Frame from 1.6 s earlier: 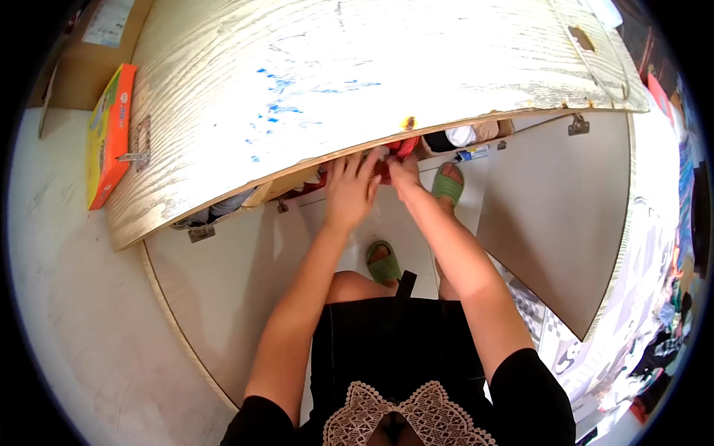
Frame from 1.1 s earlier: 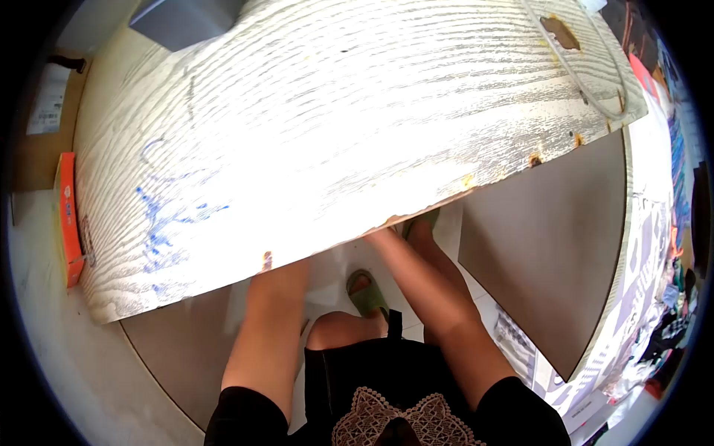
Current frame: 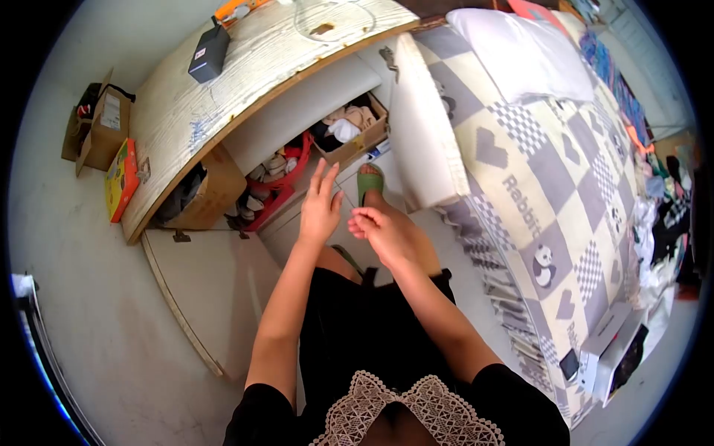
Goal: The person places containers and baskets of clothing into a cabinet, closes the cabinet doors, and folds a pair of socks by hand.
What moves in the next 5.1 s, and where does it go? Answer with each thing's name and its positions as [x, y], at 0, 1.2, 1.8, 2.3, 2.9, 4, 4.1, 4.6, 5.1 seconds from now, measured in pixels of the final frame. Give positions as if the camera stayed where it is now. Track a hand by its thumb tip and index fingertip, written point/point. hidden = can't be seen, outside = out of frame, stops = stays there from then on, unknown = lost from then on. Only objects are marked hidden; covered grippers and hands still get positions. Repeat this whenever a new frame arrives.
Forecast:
white plastic bin of dark clothes: [620, 352] [625, 360] [626, 353] [606, 307] [573, 315] [329, 289] [321, 259] [320, 107] [341, 81]
left hand: [339, 191]/[335, 164] [514, 308]/[525, 299] [513, 314]/[522, 307] [538, 310]/[541, 290] [508, 309]/[511, 306] [310, 314]/[311, 294] [304, 295]/[304, 280] [291, 153]/[290, 146] [299, 103]/[287, 99]
right hand: [356, 218]/[350, 215] [616, 368]/[606, 366] [599, 365]/[594, 362] [562, 322]/[557, 313] [548, 340]/[543, 326] [411, 288]/[395, 278] [403, 268]/[390, 260] [366, 115]/[381, 115] [347, 108]/[351, 105]

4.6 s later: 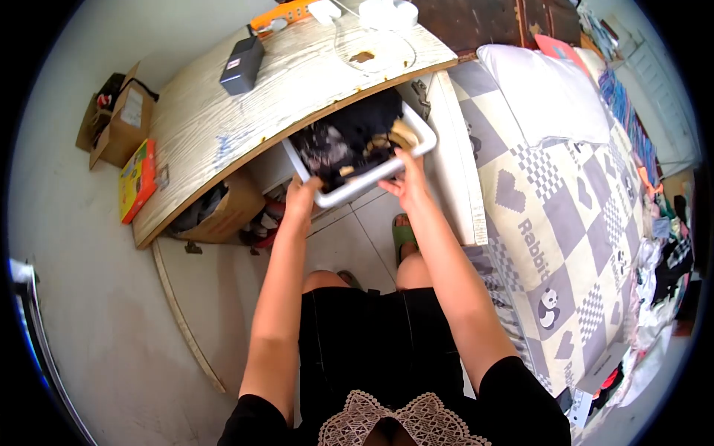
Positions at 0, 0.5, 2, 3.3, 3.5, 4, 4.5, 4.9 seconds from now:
white plastic bin of dark clothes: [357, 143] [371, 115] [363, 113] stops
white shoebox of rolled socks: [597, 385] [597, 385] [601, 386] [565, 280] [563, 277] [547, 277] [529, 291] [466, 268]
left hand: [317, 181]/[317, 174] [327, 129]/[315, 122] [546, 371]/[551, 368] [538, 325]/[526, 310] [541, 319]/[529, 300] [514, 324]/[523, 304] [471, 359]/[490, 322] [374, 404]/[375, 363]
right hand: [397, 152]/[410, 151] [377, 141]/[380, 137] [592, 393]/[599, 389] [527, 325]/[530, 321] [553, 344]/[567, 342] [560, 356]/[556, 341] [529, 384]/[529, 361] [503, 416]/[506, 370]

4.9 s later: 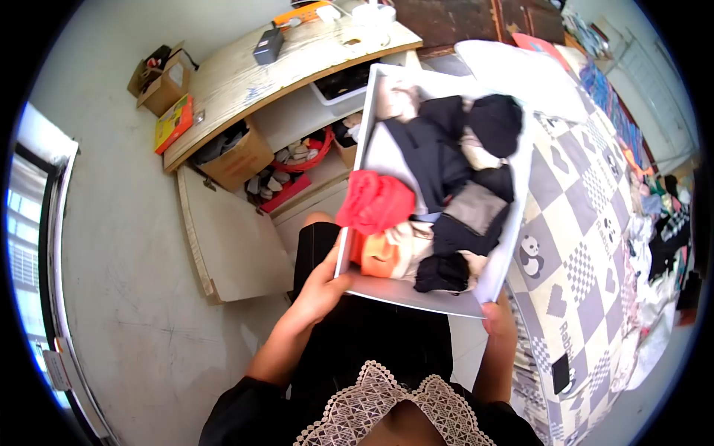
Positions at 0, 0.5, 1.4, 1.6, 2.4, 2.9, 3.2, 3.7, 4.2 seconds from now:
white shoebox of rolled socks: [435, 190] [324, 179] [314, 155] [314, 151] [316, 149] [299, 150] [296, 132] [293, 117] [298, 123]
left hand: [348, 281]/[350, 234] [286, 250]/[282, 221] [307, 226]/[294, 208] [312, 223]/[302, 208] [317, 210]/[305, 193] [277, 199]/[270, 181] [275, 159]/[266, 156] [292, 136]/[282, 118] [291, 124]/[289, 119]
right hand: [483, 309]/[480, 267] [385, 223]/[381, 204] [376, 171]/[365, 158] [374, 164]/[363, 154] [376, 149]/[368, 153] [356, 163]/[353, 161] [345, 121]/[338, 130] [316, 105]/[333, 88] [316, 115]/[317, 99]

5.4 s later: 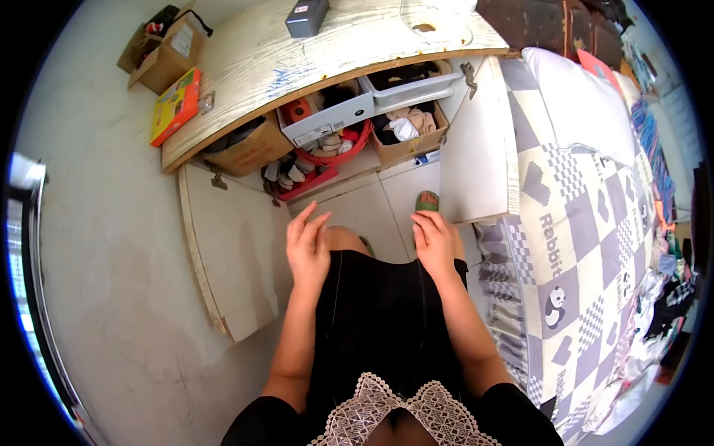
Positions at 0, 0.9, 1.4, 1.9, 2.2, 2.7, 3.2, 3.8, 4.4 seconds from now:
plain cream cabinet door: [232, 248] [253, 241] [275, 204] [280, 185] [281, 173] [271, 159] stops
cream cabinet door with dark stain: [480, 145] [480, 145] [480, 145] [468, 140] [451, 120] [422, 110] [416, 112] stops
left hand: [323, 227]/[328, 215] [244, 313]/[222, 296] [319, 225]/[282, 205] [332, 196]/[292, 168] [345, 169]/[295, 138] [348, 132]/[295, 107] [360, 172]/[320, 133] [412, 222]/[413, 189] [416, 229]/[422, 197]
right hand: [416, 226]/[416, 217] [424, 246]/[421, 243] [483, 256]/[503, 243] [451, 214]/[470, 189] [376, 195]/[407, 156] [344, 138]/[366, 99] [404, 211]/[417, 180] [463, 237]/[469, 226] [476, 248]/[478, 243]

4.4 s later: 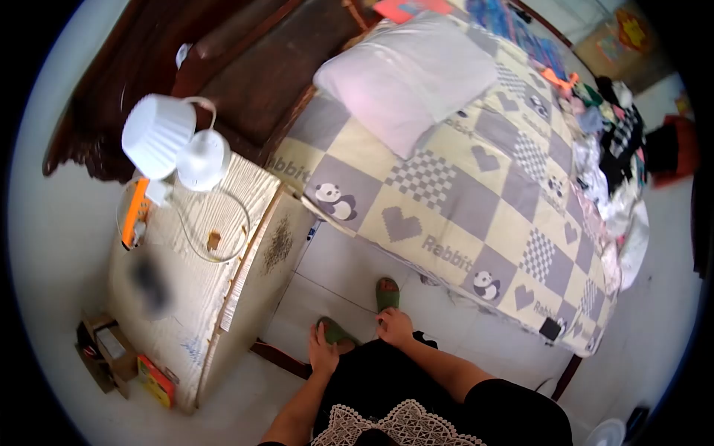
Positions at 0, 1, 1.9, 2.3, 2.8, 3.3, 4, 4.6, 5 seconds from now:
long black socks: [549, 343] [549, 343] [549, 343] [549, 343] [549, 343] [549, 343] [549, 347] [591, 371] [611, 387]
left hand: [333, 342]/[320, 322] [555, 353]/[571, 339] [581, 348]/[585, 346] [583, 356]/[586, 352] [589, 361]/[592, 358] [590, 350]/[594, 346] [588, 348]/[590, 342] [592, 354]/[599, 348] [606, 375]/[604, 375]
right hand: [379, 325]/[379, 317] [551, 366]/[554, 360] [584, 374]/[582, 371] [583, 377]/[581, 374] [581, 381]/[580, 379] [562, 367]/[560, 365] [554, 345]/[551, 344] [592, 381]/[593, 378] [623, 399]/[624, 395]

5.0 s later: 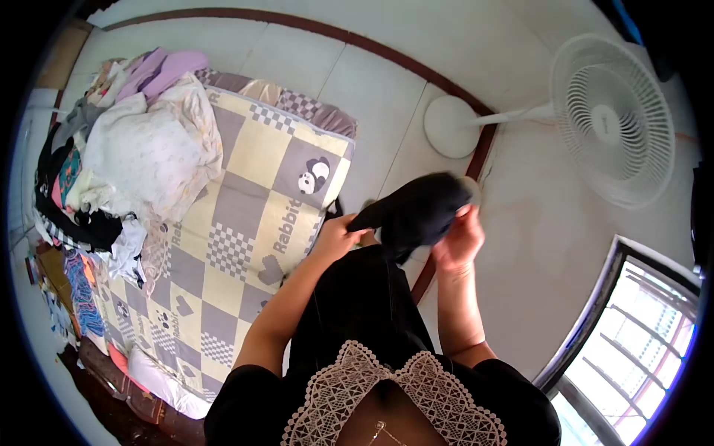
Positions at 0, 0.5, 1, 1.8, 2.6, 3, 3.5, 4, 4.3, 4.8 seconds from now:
long black socks: [407, 210] [300, 219] [352, 328] [280, 419] [285, 425] [265, 408] [271, 404] [291, 415] [264, 417] [271, 416]
left hand: [361, 227]/[363, 226] [252, 289]/[261, 283] [341, 346]/[332, 342] [245, 442]/[257, 433] [282, 437]/[284, 426] [272, 422]/[273, 423] [275, 407]/[273, 407] [284, 411]/[276, 407] [260, 418]/[258, 423] [264, 421]/[260, 421]
right hand: [476, 206]/[461, 212] [401, 188]/[404, 172] [357, 317]/[351, 311] [294, 409]/[282, 401] [270, 425]/[267, 422] [277, 404]/[286, 402] [289, 410]/[290, 402] [285, 432]/[282, 426] [297, 426]/[293, 416] [306, 426]/[303, 415]

